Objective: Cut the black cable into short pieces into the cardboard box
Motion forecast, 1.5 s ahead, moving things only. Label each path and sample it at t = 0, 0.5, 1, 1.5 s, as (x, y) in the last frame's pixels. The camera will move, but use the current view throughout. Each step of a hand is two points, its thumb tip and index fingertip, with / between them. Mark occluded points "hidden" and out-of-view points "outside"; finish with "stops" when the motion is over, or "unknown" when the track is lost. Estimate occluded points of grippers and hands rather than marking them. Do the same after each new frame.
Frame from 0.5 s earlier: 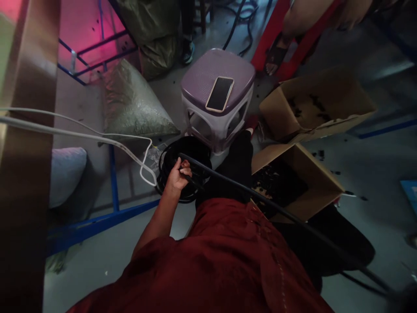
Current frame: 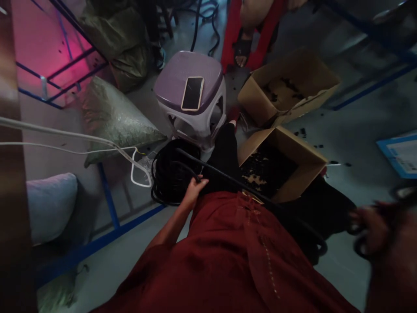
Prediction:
large metal scissors: hidden hidden (223, 164) (252, 167)
long black cable: (195, 170) (194, 175) (203, 156) (206, 157)
left hand: (201, 178)/(199, 175) (181, 160)/(185, 159) (182, 134)/(186, 135) (159, 128)/(158, 129)

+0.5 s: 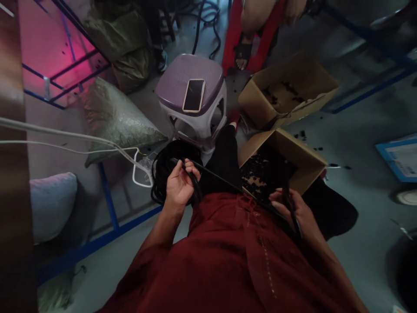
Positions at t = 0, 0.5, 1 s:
large metal scissors: hidden (223, 165) (252, 167)
long black cable: (194, 176) (203, 156) (206, 157)
left hand: (181, 161)/(185, 160) (182, 135)/(187, 136) (160, 129)/(159, 130)

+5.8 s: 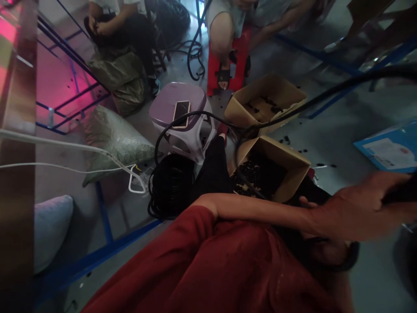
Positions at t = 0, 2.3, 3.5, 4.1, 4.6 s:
large metal scissors: hidden (353, 223) (255, 185) (293, 177) (306, 172)
long black cable: (244, 135) (225, 197) (256, 195) (259, 198) (237, 189)
left hand: outside (179, 170)/(177, 162) (258, 204)/(259, 197) (238, 204)/(246, 201) (194, 191)/(197, 193)

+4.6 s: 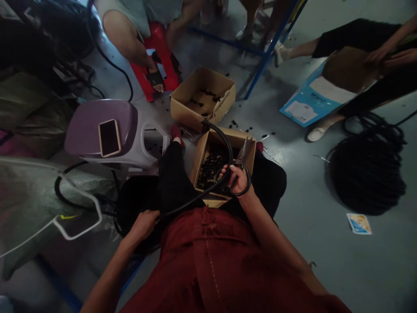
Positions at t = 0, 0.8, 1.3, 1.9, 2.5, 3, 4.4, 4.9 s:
large metal scissors: (240, 163) (236, 172) (237, 173) (239, 177) (234, 189) (231, 195) hidden (233, 171)
long black cable: (192, 201) (182, 213) (222, 184) (221, 187) (215, 174) (215, 179) (215, 177) (219, 184)
right hand: (230, 167)/(233, 163) (225, 177)/(230, 171) (225, 179)/(231, 173) (228, 181)/(232, 176) (230, 201)/(231, 192) (223, 198)/(224, 188) unknown

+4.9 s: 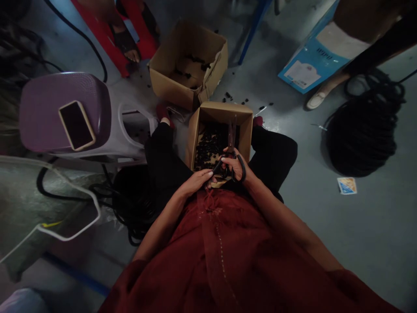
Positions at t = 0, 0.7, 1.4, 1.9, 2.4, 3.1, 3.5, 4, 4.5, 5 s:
large metal scissors: (231, 150) (233, 172) (232, 175) (231, 175) (230, 176) (231, 175) (232, 177) (234, 172) (228, 158) (235, 151)
left hand: (214, 173)/(218, 174) (207, 170)/(209, 174) (208, 172)/(210, 173) (211, 173)/(214, 172) (214, 171)/(212, 179) (213, 173)/(212, 179) (215, 172)/(213, 180) (214, 169)/(215, 170) (219, 175)/(216, 180) (214, 178)/(217, 173)
right hand: (221, 159)/(224, 152) (232, 183)/(232, 175) (228, 184)/(229, 175) (229, 182)/(231, 177) (229, 183)/(231, 180) (226, 182)/(229, 177) (228, 182)/(231, 179) (229, 176)/(233, 176) (219, 165)/(223, 159) (223, 159)/(228, 153)

